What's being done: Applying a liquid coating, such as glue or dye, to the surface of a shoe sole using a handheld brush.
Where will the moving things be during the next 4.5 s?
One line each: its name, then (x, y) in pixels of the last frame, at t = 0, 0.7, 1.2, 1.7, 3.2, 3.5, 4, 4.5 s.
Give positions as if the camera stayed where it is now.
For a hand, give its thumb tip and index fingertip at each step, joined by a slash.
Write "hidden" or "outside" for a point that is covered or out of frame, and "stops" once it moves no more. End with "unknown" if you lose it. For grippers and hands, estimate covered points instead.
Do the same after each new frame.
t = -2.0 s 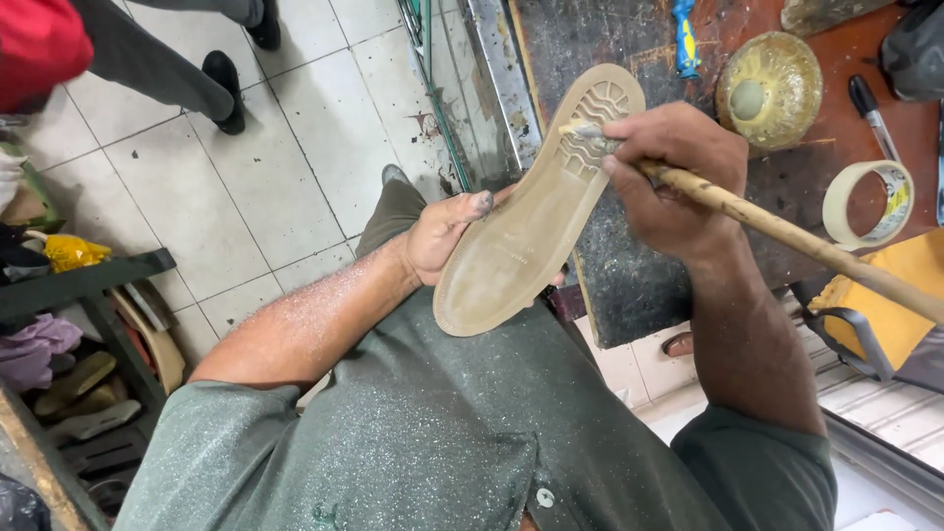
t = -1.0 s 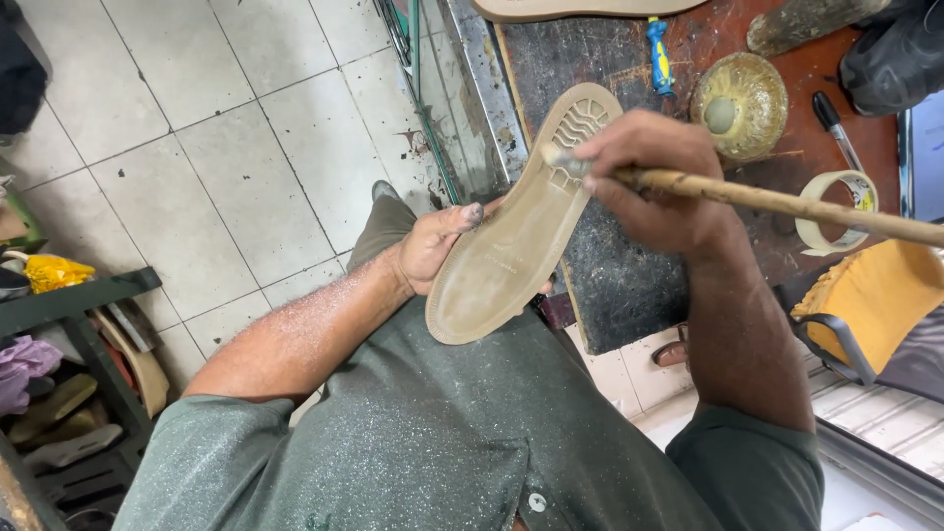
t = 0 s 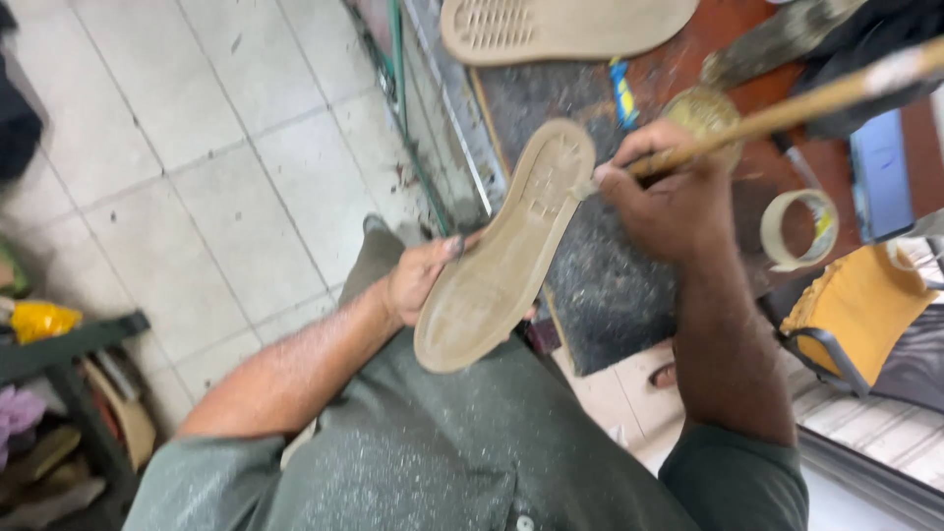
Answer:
tan rubber shoe sole: (509, 254) (504, 259) (493, 253) (497, 241) (502, 226) (501, 226) (499, 224) (505, 229)
long wooden-handled brush: (767, 121) (780, 257) (836, 248) (881, 192) (651, 260) (638, 302) (646, 303) (656, 268)
left hand: (462, 239)/(526, 228) (461, 242)/(520, 232) (421, 237)/(482, 227) (406, 240)/(464, 230) (433, 241)/(491, 247) (442, 236)/(492, 250) (444, 237)/(492, 251) (437, 237)/(500, 252)
right hand: (606, 165)/(620, 162) (561, 221)/(566, 228) (685, 193)/(697, 208) (744, 153)/(762, 153) (537, 256)/(559, 245) (508, 279)/(529, 274) (521, 257)/(537, 261) (545, 240)/(558, 242)

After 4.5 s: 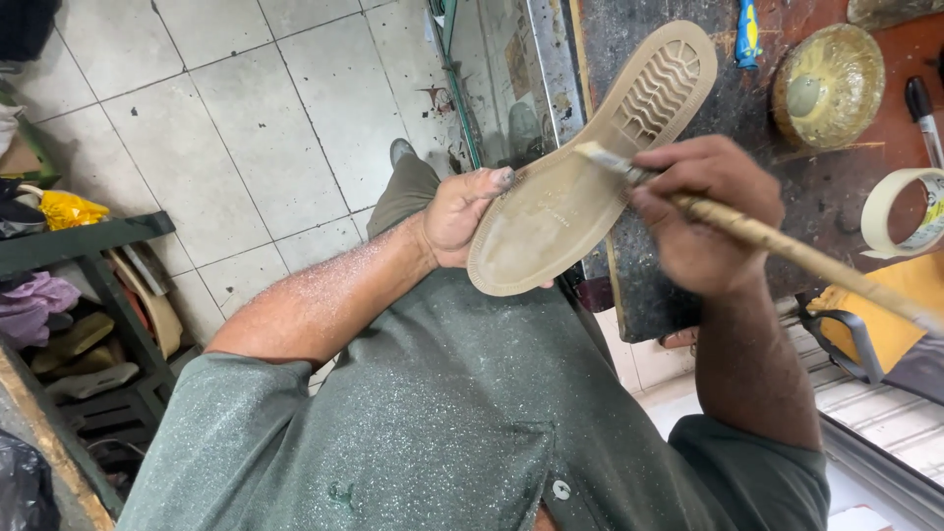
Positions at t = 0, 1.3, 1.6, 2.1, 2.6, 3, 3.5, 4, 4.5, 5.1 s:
tan rubber shoe sole: (588, 170) (593, 165) (594, 164) (598, 163) (593, 165) (594, 167) (602, 162) (586, 172) (596, 141) (591, 92)
long wooden-handled brush: (767, 237) (794, 206) (783, 247) (764, 296) (803, 190) (811, 194) (843, 186) (826, 281) outside outside
left hand: (507, 170)/(575, 196) (514, 162)/(583, 195) (513, 161)/(580, 192) (534, 164)/(589, 185) (508, 169)/(563, 195) (507, 172)/(556, 197) (513, 163)/(596, 179) (511, 160)/(580, 186) (483, 150)/(573, 120) (472, 224)/(483, 45)
right hand: (631, 188)/(649, 192) (675, 142)/(686, 156) (643, 184)/(654, 191) (584, 246)/(594, 254) (665, 157)/(682, 159) (682, 152)/(696, 163) (719, 84)/(728, 103) (679, 149)/(678, 163) (898, 172)/(911, 177) (913, 112)/(909, 105)

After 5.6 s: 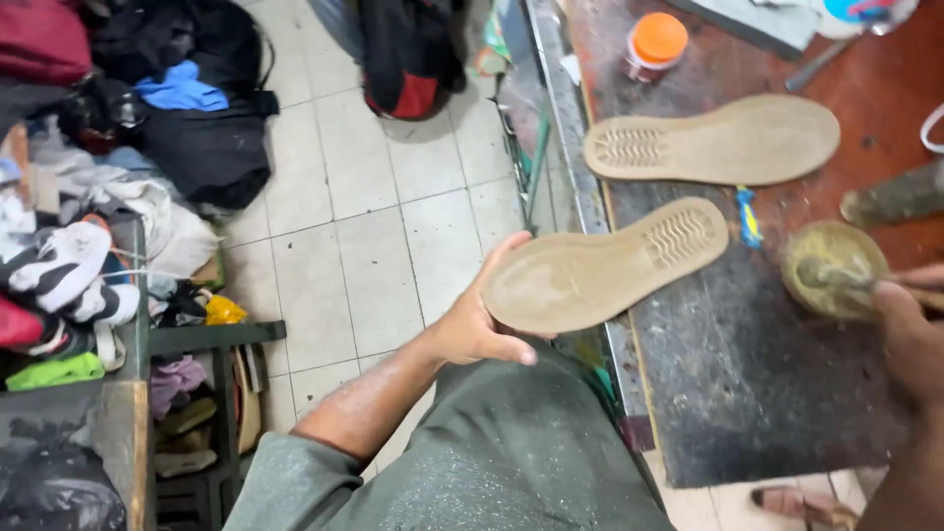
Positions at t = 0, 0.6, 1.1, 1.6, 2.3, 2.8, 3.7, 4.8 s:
tan rubber shoe sole: (605, 268) (605, 266) (605, 268) (614, 273) (614, 281) (623, 277) (619, 284) (595, 284)
long wooden-handled brush: (907, 294) (868, 357) (720, 340) (719, 422) (781, 354) (739, 391) (852, 339) outside
left hand: (532, 360)/(530, 230) (545, 349)/(541, 221) (562, 364)/(555, 236) (566, 366)/(559, 243) (563, 370)/(560, 249) (572, 372)/(564, 252) (563, 368)/(559, 258) (541, 360)/(544, 227)
right hand: (885, 287)/(887, 285) (790, 353)/(855, 338) (603, 312)/(628, 309) (584, 373)/(592, 377) (660, 289)/(673, 296) (658, 336)/(634, 347) (713, 247)/(720, 255) (881, 245)/(892, 258)

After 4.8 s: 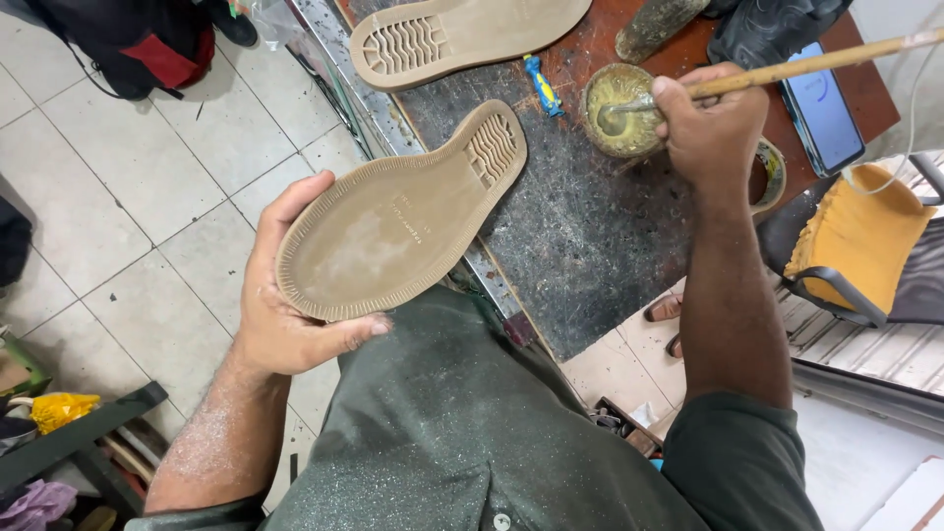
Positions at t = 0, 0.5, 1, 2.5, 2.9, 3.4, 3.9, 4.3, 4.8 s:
tan rubber shoe sole: (406, 221) (417, 215) (397, 232) (409, 216) (421, 219) (408, 218) (401, 216) (407, 208) (411, 200)
long wooden-handled brush: (774, 72) (651, 190) (587, 184) (587, 313) (583, 243) (610, 166) (581, 266) (647, 222) (775, 123)
left hand: (381, 326)/(321, 177) (399, 320)/(334, 164) (395, 335)/(328, 177) (401, 329)/(346, 158) (412, 335)/(361, 164) (388, 322)/(329, 161) (386, 325)/(332, 164) (386, 312)/(331, 166) (387, 303)/(339, 149)
right hand: (659, 80)/(669, 89) (597, 214)/(607, 189) (477, 170)/(498, 167) (452, 297)/(456, 322) (462, 260)/(473, 267) (486, 171)/(498, 172) (430, 256)/(449, 251) (511, 199)/(523, 191) (657, 116)/(663, 115)

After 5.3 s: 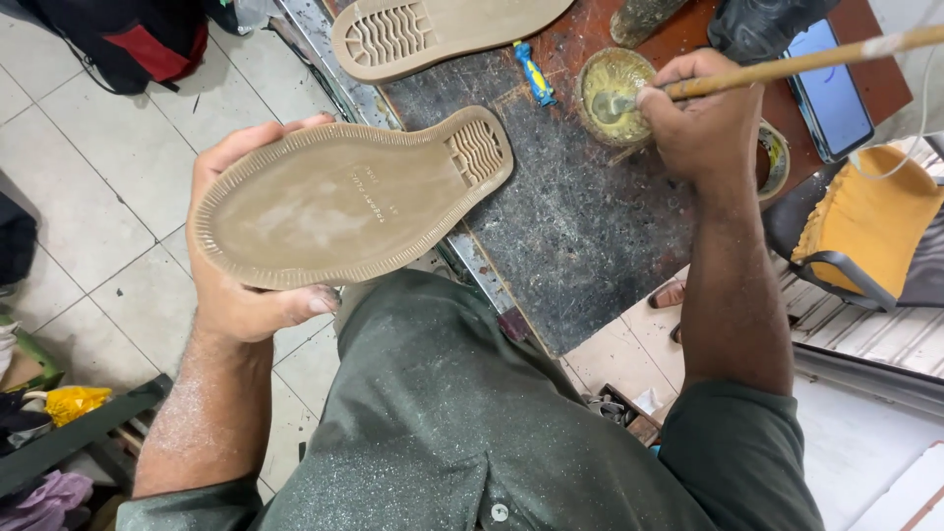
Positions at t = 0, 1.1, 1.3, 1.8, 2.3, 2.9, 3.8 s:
tan rubber shoe sole: (361, 199) (352, 247) (353, 253) (371, 251) (400, 261) (411, 261) (419, 260)
long wooden-handled brush: (779, 68) (616, 260) (597, 274) (599, 268) (601, 300) (623, 297) (601, 197)
left hand: (330, 305)/(268, 130) (254, 278)/(332, 125) (239, 251)/(351, 134) (253, 162)/(385, 135) (316, 148)/(430, 156) (329, 156)/(441, 166) (340, 152)/(452, 176)
right hand: (647, 89)/(654, 97) (491, 256)/(513, 239) (477, 266)/(502, 251) (452, 236)/(457, 254) (438, 275)/(453, 287) (466, 244)/(482, 254) (444, 176)/(462, 179)

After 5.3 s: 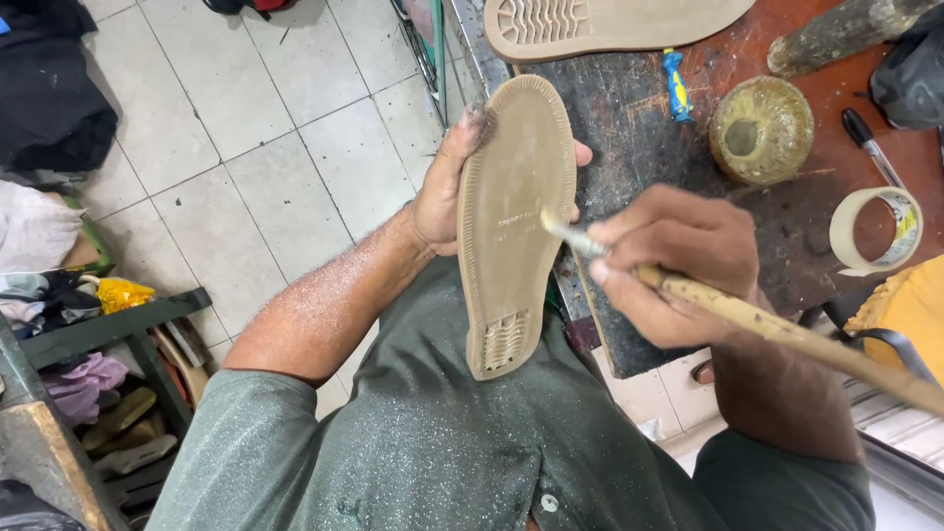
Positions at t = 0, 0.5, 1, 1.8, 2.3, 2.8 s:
tan rubber shoe sole: (513, 229) (521, 239) (544, 251) (385, 182) (309, 267) (222, 235)
long wooden-handled brush: (745, 314) (756, 333) (769, 257) (680, 173) (650, 177) (588, 145)
left hand: (465, 119)/(570, 133) (472, 138)/(574, 138) (498, 138)/(586, 161) (326, 165)/(409, 147) (235, 255)/(302, 224) (135, 212)/(201, 180)
right hand: (592, 254)/(608, 269) (616, 234)/(629, 271) (635, 192)/(653, 204) (674, 296)/(694, 275) (687, 283)/(711, 239) (570, 311)/(578, 250)

